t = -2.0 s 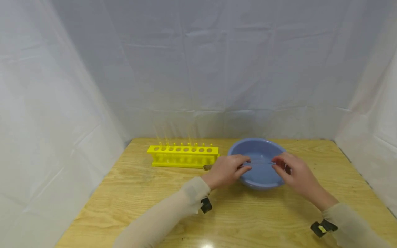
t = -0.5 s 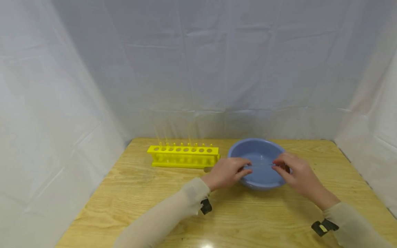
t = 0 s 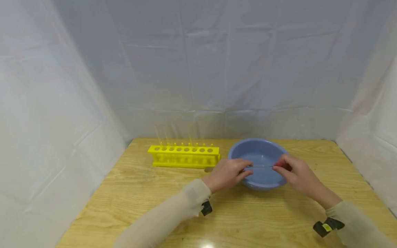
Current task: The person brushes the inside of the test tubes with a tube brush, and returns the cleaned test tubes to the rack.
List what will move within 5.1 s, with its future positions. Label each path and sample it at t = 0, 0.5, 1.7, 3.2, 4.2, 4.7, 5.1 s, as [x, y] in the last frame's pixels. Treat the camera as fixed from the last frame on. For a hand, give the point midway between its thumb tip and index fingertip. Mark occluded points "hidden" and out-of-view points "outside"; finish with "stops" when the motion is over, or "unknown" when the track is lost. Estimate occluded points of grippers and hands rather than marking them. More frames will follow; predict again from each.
wire tube brush with brown bristles: [243, 167] [242, 166] [259, 162] [269, 157] [239, 166] [241, 167] [262, 163]
clear glass test tube: [234, 167] [232, 166] [225, 165] [219, 166] [231, 166] [232, 167] [220, 166]
left hand: [246, 169] [245, 167] [237, 167] [231, 163] [243, 166] [243, 169] [230, 166]
right hand: [267, 169] [267, 166] [291, 161] [293, 155] [260, 165] [267, 166] [290, 163]

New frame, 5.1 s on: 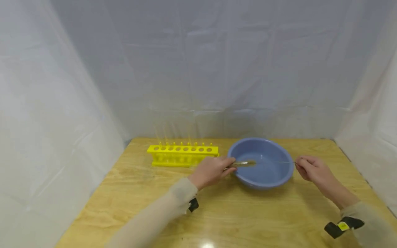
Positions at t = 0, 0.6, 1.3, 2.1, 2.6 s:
wire tube brush with brown bristles: [261, 163] [271, 158] [253, 164] [241, 167] hidden
clear glass test tube: [220, 165] [220, 165] [229, 166] [232, 167] [228, 165]
left hand: [230, 166] [231, 165] [240, 167] [244, 167] [240, 168]
right hand: [290, 163] [300, 160] [279, 165] [267, 165] unknown

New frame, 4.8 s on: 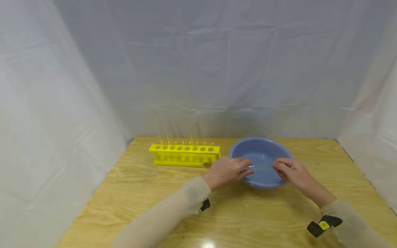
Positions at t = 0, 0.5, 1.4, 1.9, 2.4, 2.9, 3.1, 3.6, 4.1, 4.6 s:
wire tube brush with brown bristles: [242, 166] [267, 163] [295, 158] [292, 163] [292, 167] [291, 169] stops
clear glass test tube: [233, 166] [219, 165] [218, 163] [220, 159] [222, 154] [223, 152] [224, 150] [228, 150] [225, 152] [220, 150]
left hand: [244, 168] [228, 167] [228, 163] [227, 159] [227, 156] [229, 155] [230, 155] [231, 155] [231, 154] [228, 146]
right hand: [269, 166] [296, 164] [326, 160] [319, 162] [319, 166] stops

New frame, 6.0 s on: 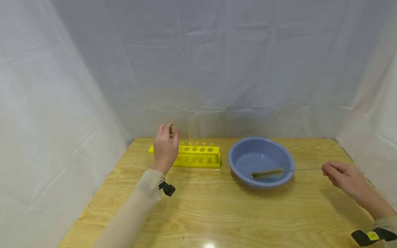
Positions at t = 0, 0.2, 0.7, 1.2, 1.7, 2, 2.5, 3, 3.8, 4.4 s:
wire tube brush with brown bristles: hidden [288, 171] [287, 170] [285, 170] [285, 170] [285, 171] [284, 170] [280, 170] stops
clear glass test tube: hidden [171, 125] [172, 130] [173, 133] [173, 134] [174, 135] [174, 135] [174, 135] hidden hidden
clear glass test tube: [189, 134] [189, 134] [189, 134] [189, 134] [189, 134] [189, 134] [189, 134] [190, 134] [189, 127] [192, 126]

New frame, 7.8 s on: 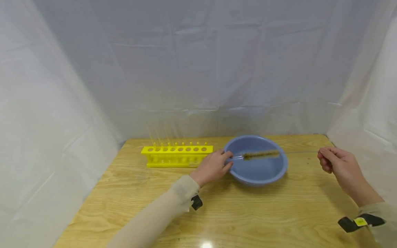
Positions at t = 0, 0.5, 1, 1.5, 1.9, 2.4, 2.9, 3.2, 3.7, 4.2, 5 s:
wire tube brush with brown bristles: [283, 153] [283, 152] [285, 152] [285, 153] [284, 152] [274, 153] [257, 157] [243, 159] [236, 160] [238, 161] [239, 162]
clear glass test tube: [216, 161] [216, 161] [216, 160] [216, 161] [218, 162] [222, 161] [224, 160] [226, 160] [228, 161] [230, 161] [230, 163]
left hand: [227, 159] [228, 159] [228, 158] [228, 159] [229, 160] [233, 159] [234, 160] [238, 161] [241, 160] stops
right hand: [309, 153] [309, 152] [312, 152] [312, 153] [312, 151] [299, 154] [281, 156] [266, 159] [256, 161] [261, 162] [259, 162]

